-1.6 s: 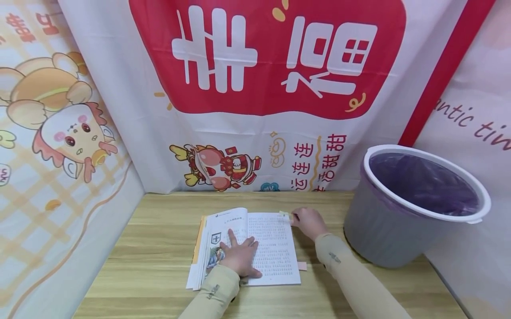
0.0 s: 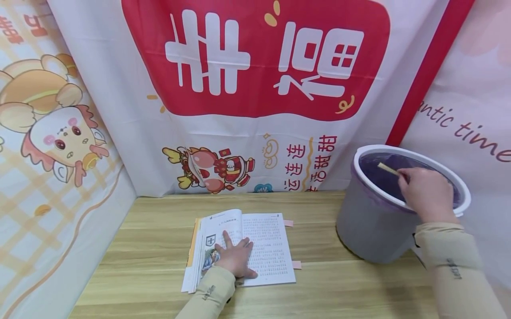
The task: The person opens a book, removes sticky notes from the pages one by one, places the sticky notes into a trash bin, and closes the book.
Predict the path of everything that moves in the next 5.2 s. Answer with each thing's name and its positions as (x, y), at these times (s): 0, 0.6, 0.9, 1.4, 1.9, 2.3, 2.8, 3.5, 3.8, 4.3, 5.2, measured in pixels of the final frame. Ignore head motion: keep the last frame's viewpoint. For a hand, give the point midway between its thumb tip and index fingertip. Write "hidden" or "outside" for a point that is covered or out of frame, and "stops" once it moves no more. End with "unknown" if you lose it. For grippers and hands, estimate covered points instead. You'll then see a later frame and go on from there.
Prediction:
right hand: (394, 174) (375, 177) (318, 225) (282, 261) (282, 252) (263, 248) (227, 275) (222, 286) (223, 287) (243, 276) (265, 240)

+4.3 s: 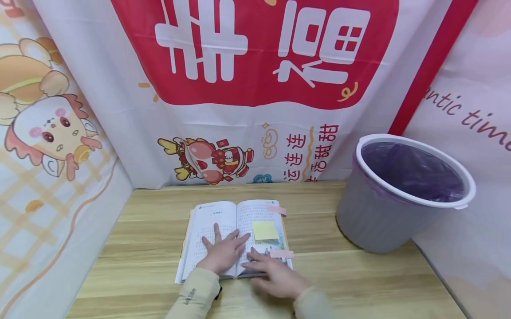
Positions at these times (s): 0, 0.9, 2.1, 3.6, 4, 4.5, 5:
square yellow sticky note: (264, 230) (263, 228) (323, 161) hidden hidden hidden hidden
left hand: (244, 240) (251, 254) unknown
right hand: (243, 270) (265, 233) (333, 165) (402, 170) (351, 188) (297, 236) (283, 253)

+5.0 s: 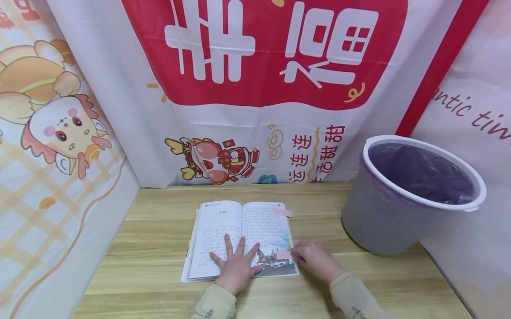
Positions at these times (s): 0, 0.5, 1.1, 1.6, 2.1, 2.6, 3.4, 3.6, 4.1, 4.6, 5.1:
narrow pink sticky note: (287, 255) (287, 255) (286, 251) (296, 225) (325, 187) (391, 159) hidden hidden hidden hidden hidden
right hand: (288, 254) (287, 254) (289, 250) (299, 227) (335, 191) (398, 162) (414, 169) (400, 168) (334, 191) (298, 209) (281, 216)

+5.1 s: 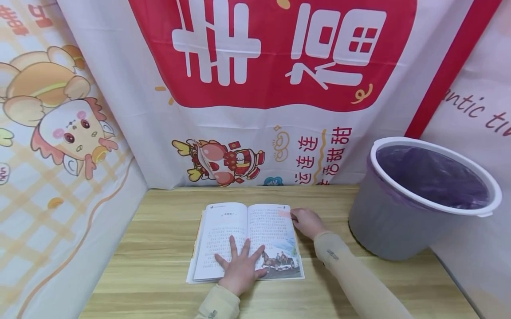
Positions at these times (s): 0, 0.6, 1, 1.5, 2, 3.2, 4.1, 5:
narrow pink sticky note: (287, 214) (287, 214) (291, 204) (312, 176) (402, 159) hidden hidden hidden
right hand: (287, 218) (288, 215) (293, 205) (319, 177) (412, 158) (405, 182) (299, 237) (256, 233)

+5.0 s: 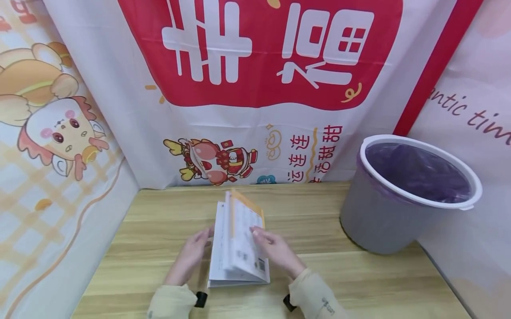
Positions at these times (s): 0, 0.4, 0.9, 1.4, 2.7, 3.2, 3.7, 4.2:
paperback book with orange and white cover: (240, 241) (237, 247) (238, 248) (238, 247) (256, 238) (295, 224) (304, 236) (274, 239)
right hand: (249, 231) (240, 257) (240, 258) (244, 253) (264, 218) (292, 203) (293, 220) (255, 230)

